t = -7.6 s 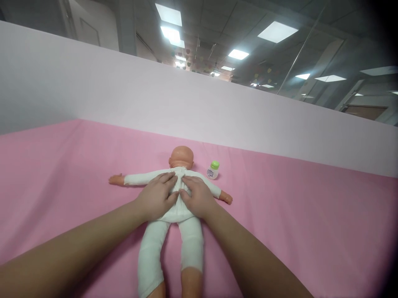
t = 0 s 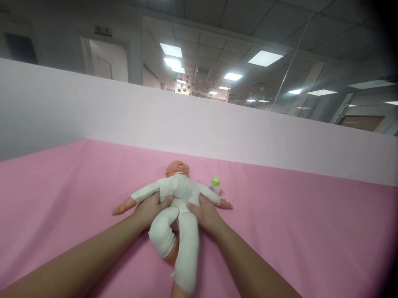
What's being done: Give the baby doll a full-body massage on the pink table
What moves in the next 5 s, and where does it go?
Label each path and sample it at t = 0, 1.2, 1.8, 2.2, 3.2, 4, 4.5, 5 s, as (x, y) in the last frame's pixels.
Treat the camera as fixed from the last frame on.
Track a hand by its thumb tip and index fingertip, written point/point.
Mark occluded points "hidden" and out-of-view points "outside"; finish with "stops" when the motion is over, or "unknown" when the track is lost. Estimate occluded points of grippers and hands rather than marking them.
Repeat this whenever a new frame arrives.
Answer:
baby doll in white clothes: (182, 200) (190, 208) (179, 204) (178, 203) (180, 202) (181, 202) (179, 202) (177, 206)
right hand: (189, 203)/(190, 197) (193, 203)/(191, 198) (192, 202)/(191, 196) (192, 202)/(190, 199) (192, 202)/(191, 198) (192, 202)/(194, 198) (188, 208)/(189, 211) (190, 239)/(186, 206)

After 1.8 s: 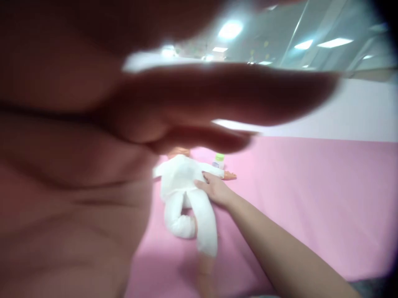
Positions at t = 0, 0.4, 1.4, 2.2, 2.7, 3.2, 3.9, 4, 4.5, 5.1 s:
right hand: (196, 180)/(194, 174) (196, 180)/(193, 177) (196, 180)/(194, 176) (196, 180)/(197, 175) (192, 186)/(194, 189) (199, 216)/(190, 185) (188, 211)/(194, 172) (187, 211)/(194, 172) (188, 212)/(191, 173) (187, 200)/(188, 175)

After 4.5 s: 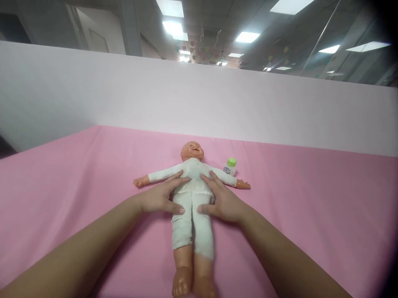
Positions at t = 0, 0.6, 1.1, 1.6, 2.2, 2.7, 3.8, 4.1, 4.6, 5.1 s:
baby doll in white clothes: (193, 186) (191, 185) (190, 199) (190, 204) stops
left hand: (182, 213)/(188, 178) (184, 188)/(188, 179) (184, 191)/(177, 192) (185, 186)/(172, 194) (175, 173)/(166, 182) (196, 150)/(192, 146) (186, 155)/(185, 150) (188, 156)/(184, 151) (190, 160)/(191, 153) (184, 151)/(187, 150)
right hand: (199, 212)/(204, 175) (199, 200)/(200, 176) (201, 196)/(202, 189) (203, 191)/(205, 194) (206, 183)/(210, 189) (200, 153)/(202, 151) unknown

